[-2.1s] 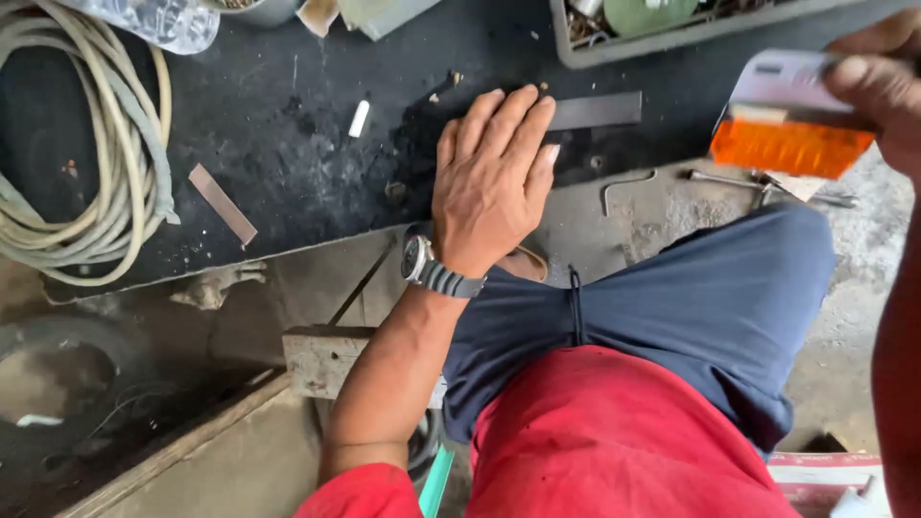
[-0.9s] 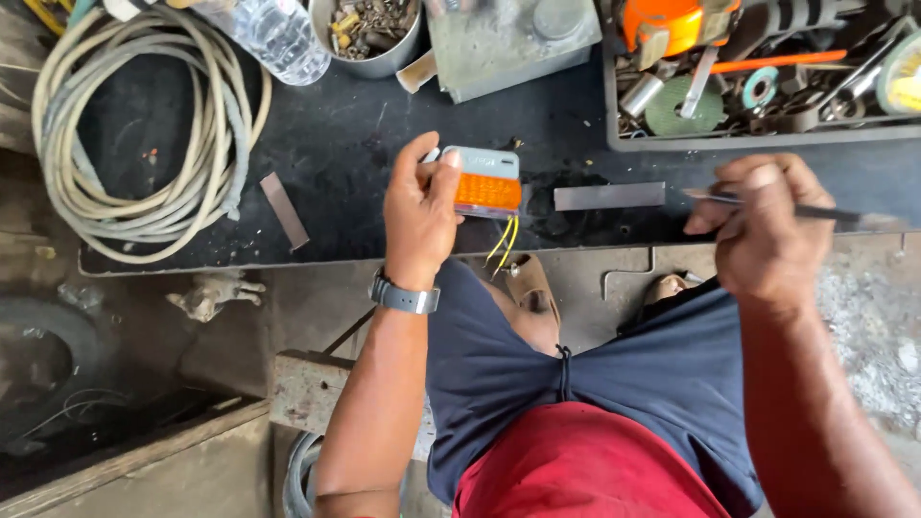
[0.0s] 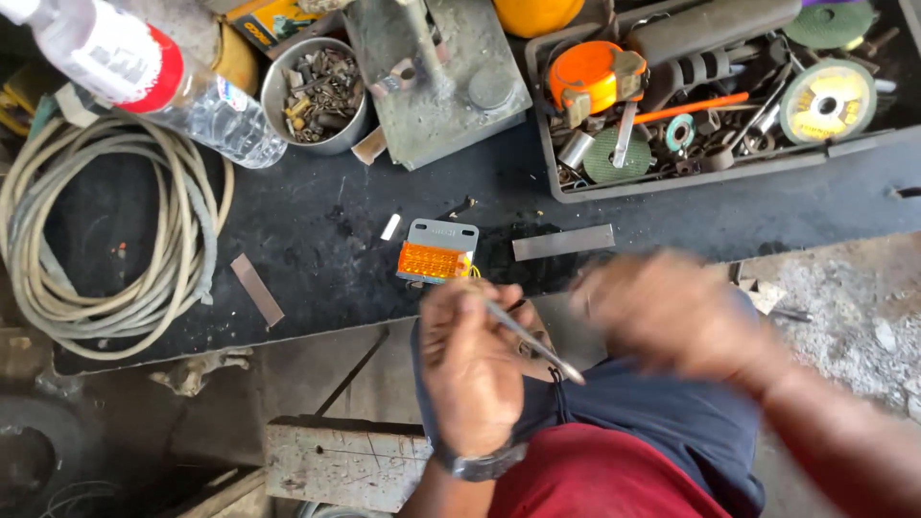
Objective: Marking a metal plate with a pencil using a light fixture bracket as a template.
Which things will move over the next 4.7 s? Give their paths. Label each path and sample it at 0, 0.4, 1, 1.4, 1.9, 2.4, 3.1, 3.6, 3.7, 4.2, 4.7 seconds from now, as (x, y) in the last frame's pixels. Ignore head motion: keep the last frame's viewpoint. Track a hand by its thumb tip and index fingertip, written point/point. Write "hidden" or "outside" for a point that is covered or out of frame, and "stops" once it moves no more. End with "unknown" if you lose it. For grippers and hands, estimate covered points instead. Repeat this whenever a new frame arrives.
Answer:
black pencil: (527, 338) (516, 404) (507, 380) (579, 357) hidden hidden (511, 388) (522, 394) (523, 389) (518, 373) (505, 364)
green utility knife: hidden hidden (798, 39) (686, 255) (684, 288) (711, 322) (597, 352) (576, 354) (573, 350) (562, 339) hidden
left hand: (473, 298)/(467, 289) (497, 351)/(516, 355) (492, 332)/(508, 318) (626, 352)/(622, 334) (567, 378)/(574, 340) (575, 380)/(573, 368) (516, 351)/(520, 311) (530, 371)/(538, 326) (528, 367)/(535, 324) (518, 364)/(522, 318) (509, 386)/(509, 335)

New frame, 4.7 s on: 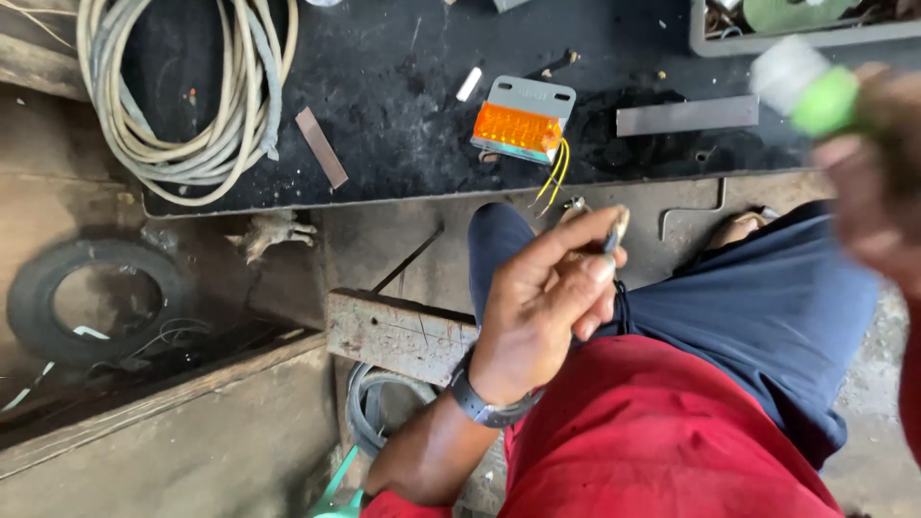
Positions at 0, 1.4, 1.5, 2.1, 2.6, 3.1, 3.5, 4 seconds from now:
black pencil: (606, 250) (602, 278) (600, 275) (616, 307) (624, 280) (604, 318) (593, 305) (626, 318)
green utility knife: hidden hidden (730, 198) (795, 150) (663, 281) (821, 94) (648, 276) (766, 130)
left hand: (608, 274)/(616, 219) (603, 300)/(614, 241) (602, 288)/(610, 228) (614, 325)/(632, 270) (617, 305)/(630, 249) (599, 335)/(616, 278) (600, 287)/(617, 232) (608, 319)/(635, 266)

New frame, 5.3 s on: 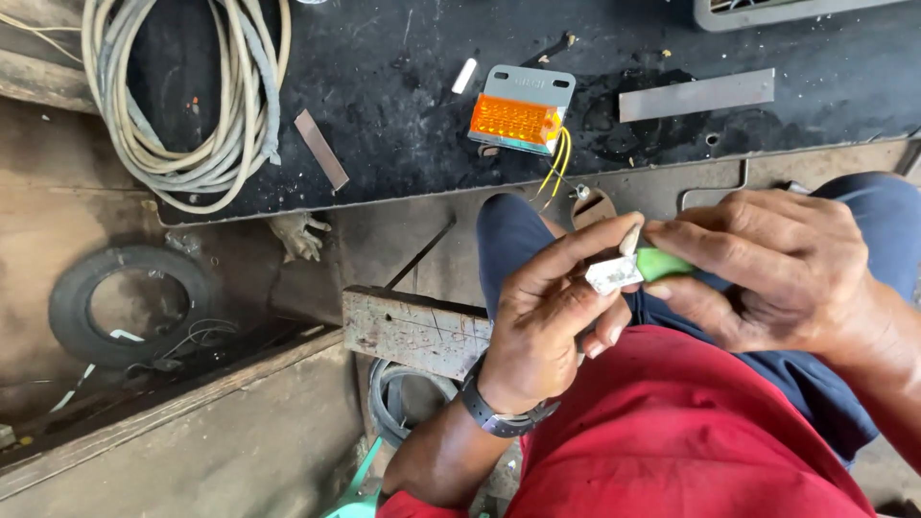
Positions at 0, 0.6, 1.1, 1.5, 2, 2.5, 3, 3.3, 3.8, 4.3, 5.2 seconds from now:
black pencil: (613, 279) (604, 286) (611, 270) (619, 304) (620, 270) (602, 291) (600, 299) (648, 334) (612, 288) (602, 275) (603, 291)
green utility knife: (662, 263) (780, 104) (659, 254) (720, 134) (668, 251) (764, 123) (663, 259) (759, 106) (672, 253) (669, 229) (663, 255)
left hand: (608, 279)/(627, 220) (599, 290)/(622, 233) (600, 275)/(622, 218) (603, 305)/(631, 260) (614, 276)/(631, 218) (600, 289)/(625, 232) (603, 270)/(628, 215) (623, 323)/(646, 258) (618, 265)/(643, 210) (599, 258)/(621, 203) (600, 266)/(628, 211)
right hand: (652, 287)/(655, 230) (776, 130)/(778, 90) (641, 279)/(650, 218) (714, 175)/(781, 142) (650, 275)/(661, 220) (748, 154)/(757, 105) (645, 288)/(656, 227) (737, 139)/(763, 125) (660, 282)/(668, 221) (651, 257)/(667, 201) (646, 281)/(656, 222)

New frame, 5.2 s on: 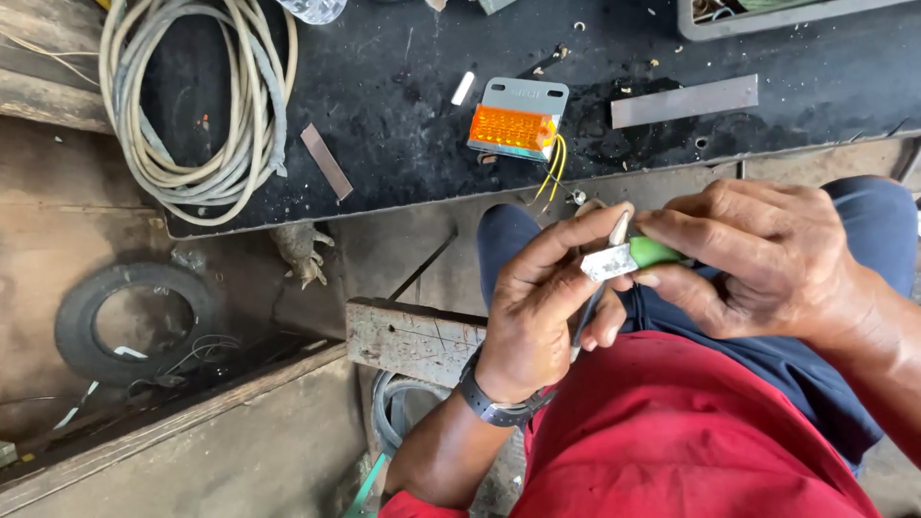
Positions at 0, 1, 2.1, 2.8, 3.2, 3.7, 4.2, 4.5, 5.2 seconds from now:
black pencil: (597, 288) (591, 278) (595, 284) (591, 280) (603, 282) (596, 294) (584, 299) (585, 303) (563, 277)
green utility knife: (653, 252) (655, 233) (653, 248) (653, 239) (762, 116) (649, 256) (670, 214) (641, 262) (631, 200)
left hand: (594, 263)/(619, 211) (589, 271)/(611, 223) (589, 270)/(612, 220) (598, 260)/(614, 209) (603, 289)/(626, 237) (594, 274)/(617, 221) (578, 279)/(603, 226) (581, 280)/(605, 226) (562, 256)/(583, 203)
right hand: (638, 278)/(646, 221) (650, 241)/(668, 183) (635, 272)/(647, 217) (636, 262)/(648, 206) (721, 144)/(712, 114) (640, 279)/(645, 225) (664, 229)/(664, 181) (628, 290)/(635, 231) (648, 176)/(675, 159)

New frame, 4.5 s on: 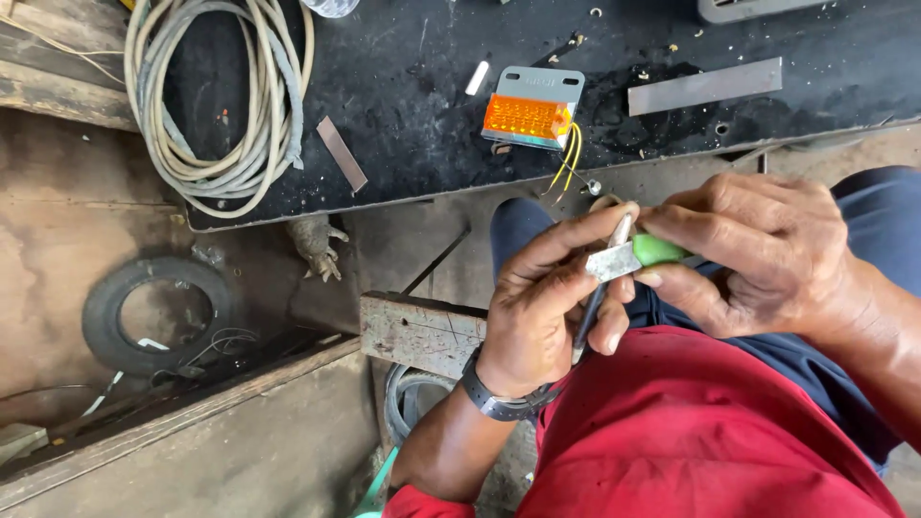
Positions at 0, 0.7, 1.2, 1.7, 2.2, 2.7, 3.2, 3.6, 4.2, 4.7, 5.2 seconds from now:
black pencil: (599, 291) (576, 265) (593, 271) (594, 287) (596, 292) (602, 285) (613, 272) (617, 268) (644, 271) (645, 272) (639, 269)
green utility knife: (656, 249) (646, 188) (645, 236) (732, 140) (666, 226) (662, 240) (679, 226) (696, 219) (728, 221) (747, 213) (724, 203)
left hand: (594, 267)/(620, 212) (576, 243)/(597, 190) (591, 251)/(610, 194) (588, 264)/(611, 210) (607, 273)/(634, 222) (595, 251)/(623, 204) (612, 243)/(639, 190) (621, 234)/(646, 180) (659, 236)/(690, 180) (657, 237)/(683, 182) (654, 224)/(682, 170)
right hand: (643, 276)/(651, 217) (665, 163)/(693, 145) (625, 260)/(645, 206) (722, 159)/(731, 132) (650, 239)/(664, 190) (644, 265)/(654, 209) (663, 247)/(668, 197) (676, 245)/(687, 190) (703, 245)/(714, 191) (733, 232)/(736, 186) (699, 227)/(712, 171)

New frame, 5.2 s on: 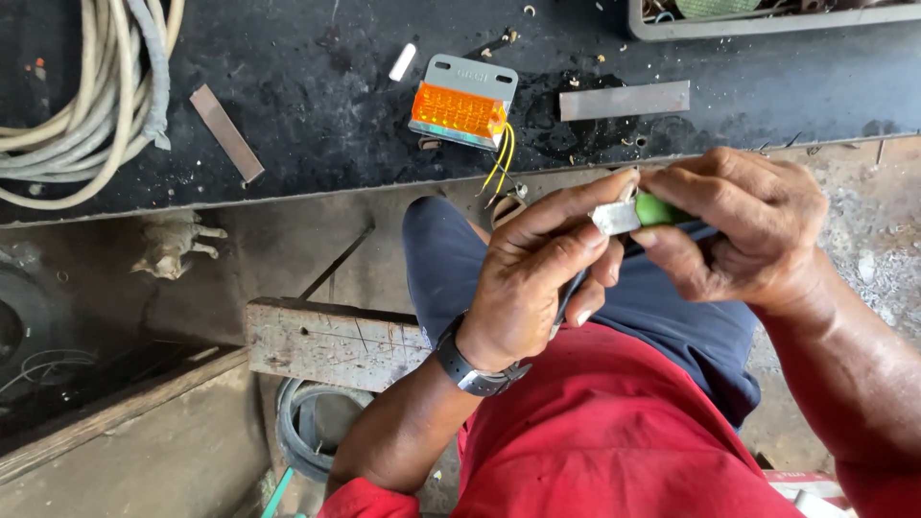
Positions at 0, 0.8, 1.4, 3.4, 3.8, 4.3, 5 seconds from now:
black pencil: (581, 273) (567, 252) (596, 241) (597, 239) (615, 253) (637, 211) (625, 208)
green utility knife: (659, 210) (667, 173) (679, 163) (729, 131) outside (728, 82) (715, 76)
left hand: (598, 229)/(622, 175) (573, 213)/(594, 160) (625, 207)/(650, 152) (620, 199)/(650, 121) (630, 227)/(670, 156) (621, 217)/(658, 151) (608, 215)/(638, 147)
right hand: (639, 232)/(647, 179) (650, 183)/(658, 160) (681, 166)/(690, 119) (710, 152)/(728, 92) (792, 47)/(816, 31) (717, 130)/(726, 91) (714, 107)/(724, 77)

